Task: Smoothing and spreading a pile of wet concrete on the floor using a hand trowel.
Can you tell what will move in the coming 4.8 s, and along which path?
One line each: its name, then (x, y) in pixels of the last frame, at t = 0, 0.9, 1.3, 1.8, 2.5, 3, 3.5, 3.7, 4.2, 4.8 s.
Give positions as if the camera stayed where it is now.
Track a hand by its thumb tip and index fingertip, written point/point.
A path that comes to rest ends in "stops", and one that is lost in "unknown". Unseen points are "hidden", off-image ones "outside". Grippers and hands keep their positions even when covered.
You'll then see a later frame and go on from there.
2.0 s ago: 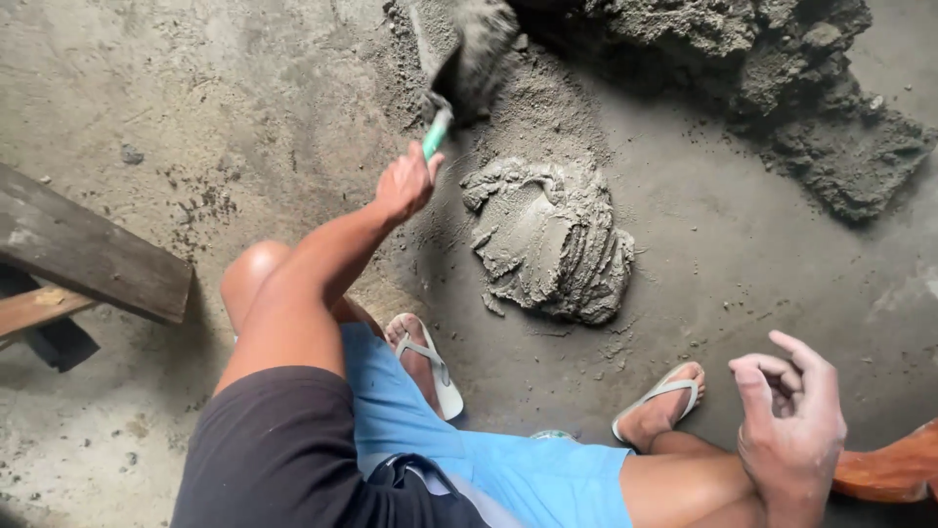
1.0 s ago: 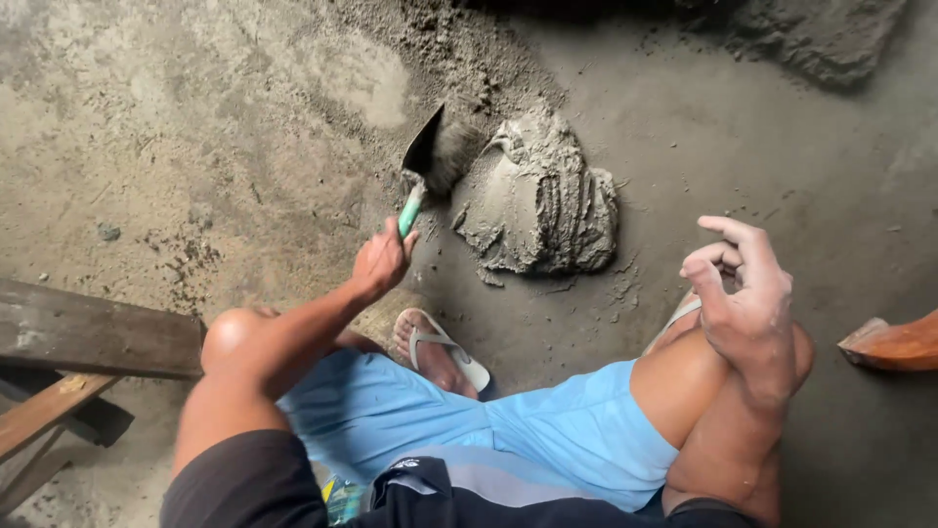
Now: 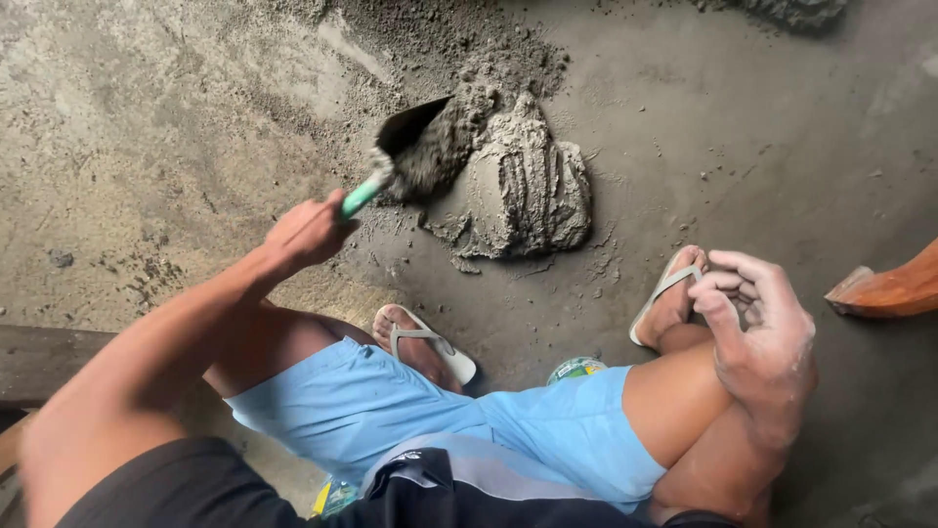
hand trowel with green handle: (387, 158) (370, 143) (373, 171) (319, 168) (386, 177) (389, 216) (383, 231) (418, 230) (368, 192) (326, 113)
left hand: (351, 213)/(340, 212) (340, 210)/(340, 200) (348, 242)/(345, 235) (315, 229)/(316, 221) (376, 241)/(376, 237) (397, 278)/(391, 264) (421, 275)/(405, 270) (451, 278)/(438, 272) (362, 252)/(357, 244) (321, 136)/(322, 133)
right hand: (704, 297)/(718, 261) (714, 247)/(721, 211) (714, 208)/(723, 170) (771, 183)/(773, 149) (758, 197)/(767, 164) (765, 186)/(768, 161) (764, 178)/(771, 157) (749, 171)/(758, 152) (688, 186)/(698, 157) (699, 204)/(704, 172)

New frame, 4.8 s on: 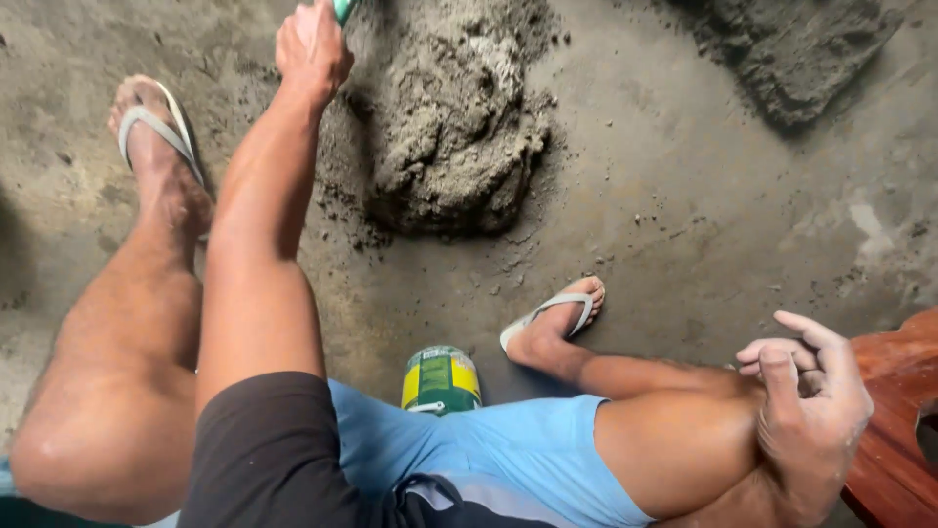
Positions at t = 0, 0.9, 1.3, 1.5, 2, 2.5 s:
hand trowel with green handle: (343, 9) (420, 145) (528, 278) (565, 234) outside (580, 38)
left hand: (326, 37)/(328, 32) (379, 215)/(365, 203) (508, 333)/(529, 345) (559, 414)/(536, 397) (461, 435)/(416, 336) (457, 385)/(400, 299)
right hand: (777, 355)/(790, 322) (705, 406)/(734, 375) (518, 332)/(485, 314) (565, 264)/(551, 269) (665, 53)/(674, 21) (626, 76)/(618, 77)

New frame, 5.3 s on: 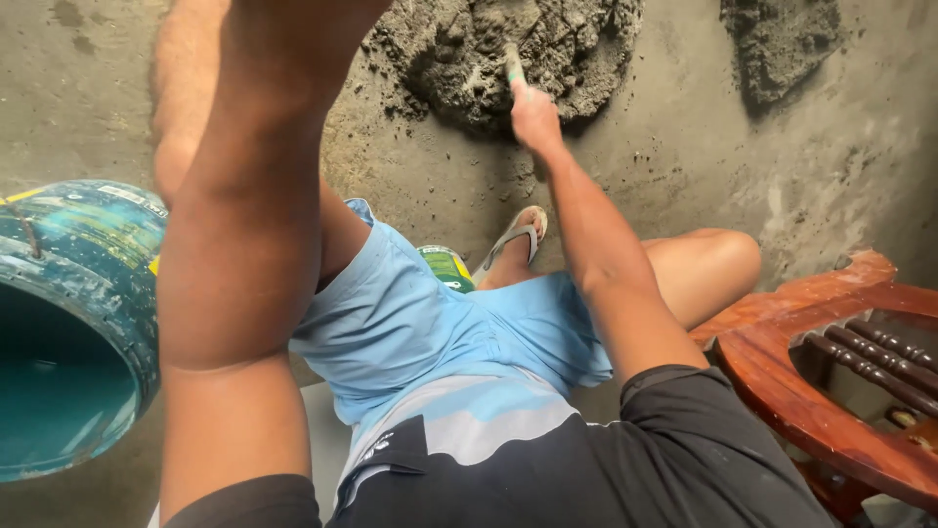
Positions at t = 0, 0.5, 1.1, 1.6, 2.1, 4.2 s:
hand trowel with green handle: (511, 56) (508, 87) (503, 77) (522, 101) (422, 183) (557, 121)
right hand: (516, 87)/(512, 96) (517, 122)/(518, 153) (512, 119)/(521, 146) (521, 144)/(527, 175) (436, 225)/(450, 236) (532, 154)/(552, 164)

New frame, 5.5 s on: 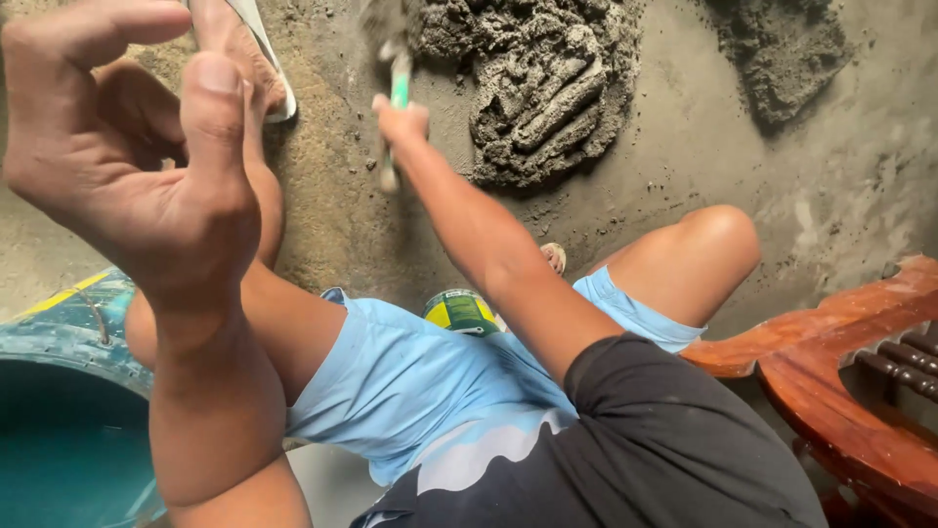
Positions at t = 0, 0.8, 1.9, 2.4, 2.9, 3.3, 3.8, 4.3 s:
hand trowel with green handle: (397, 66) (550, 151) (566, 139) (539, 156) (573, 168) (515, 118) outside outside
left hand: (201, 42)/(163, 19) (315, 70)/(287, 159) (377, 75)/(338, 148) (432, 98)/(380, 168) (409, 100)/(374, 172) (376, 89)/(363, 172) (223, 51)/(295, 67) (278, 56)/(308, 77)
right hand: (376, 108)/(385, 115) (511, 187)/(515, 198) (544, 179)/(546, 185) (538, 191)/(530, 218) (576, 208)/(574, 227) (488, 182)/(495, 173) outside outside

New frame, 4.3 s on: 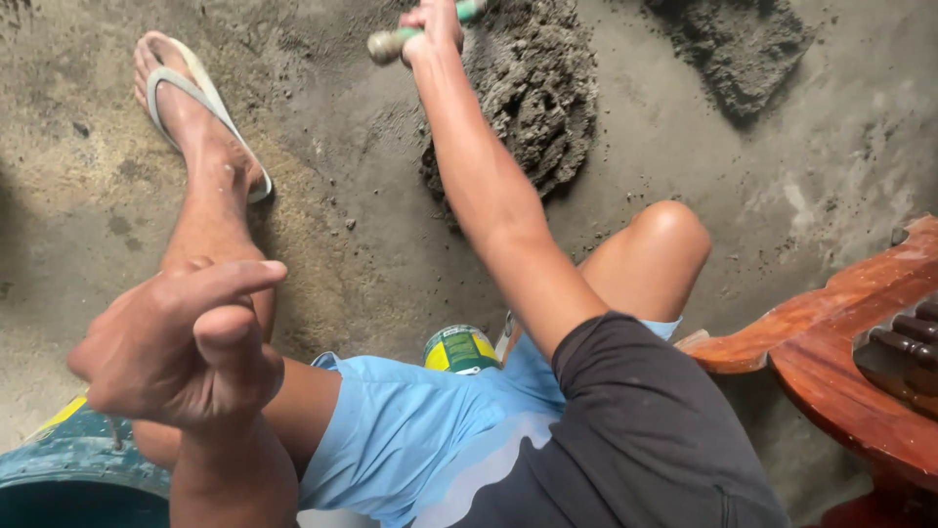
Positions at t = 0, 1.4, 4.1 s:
hand trowel with green handle: (466, 12) (668, 111) (523, 229)
left hand: (235, 301)/(271, 273) (482, 314)/(464, 331) unknown
right hand: (432, 11)/(438, 8) (685, 157)/(693, 156) (530, 207)/(515, 227)

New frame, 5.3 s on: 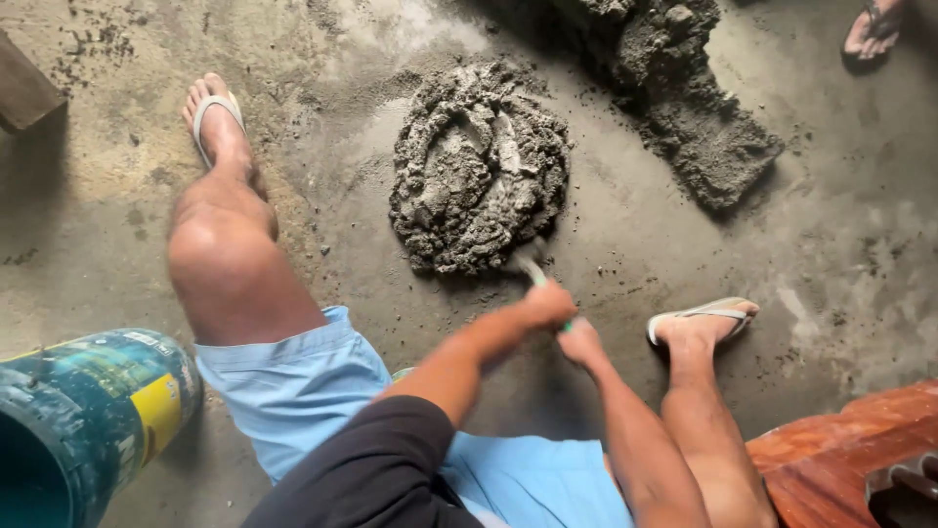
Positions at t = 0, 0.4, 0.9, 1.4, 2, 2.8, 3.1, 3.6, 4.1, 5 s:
hand trowel with green handle: (531, 267) (487, 244) (589, 262) (524, 212) (516, 239) (520, 252) (516, 249) (530, 249) (487, 295) (488, 295)
left hand: (561, 317)/(555, 320) (524, 277)/(522, 275) (623, 317)/(614, 319) (554, 256)/(551, 256) (551, 298)/(544, 293) (545, 298)/(532, 297) (538, 296)/(523, 295) (555, 302)/(554, 301) (524, 338)/(512, 339) (543, 344)/(540, 338)
right hand: (558, 343)/(565, 346) (527, 300)/(533, 290) (614, 340)/(619, 344) (555, 282)/(559, 280) (544, 324)/(554, 313) (533, 331)/(541, 332) (522, 321)/(533, 327) (556, 312)/(542, 336) (525, 332)/(519, 358) (548, 349)/(561, 340)

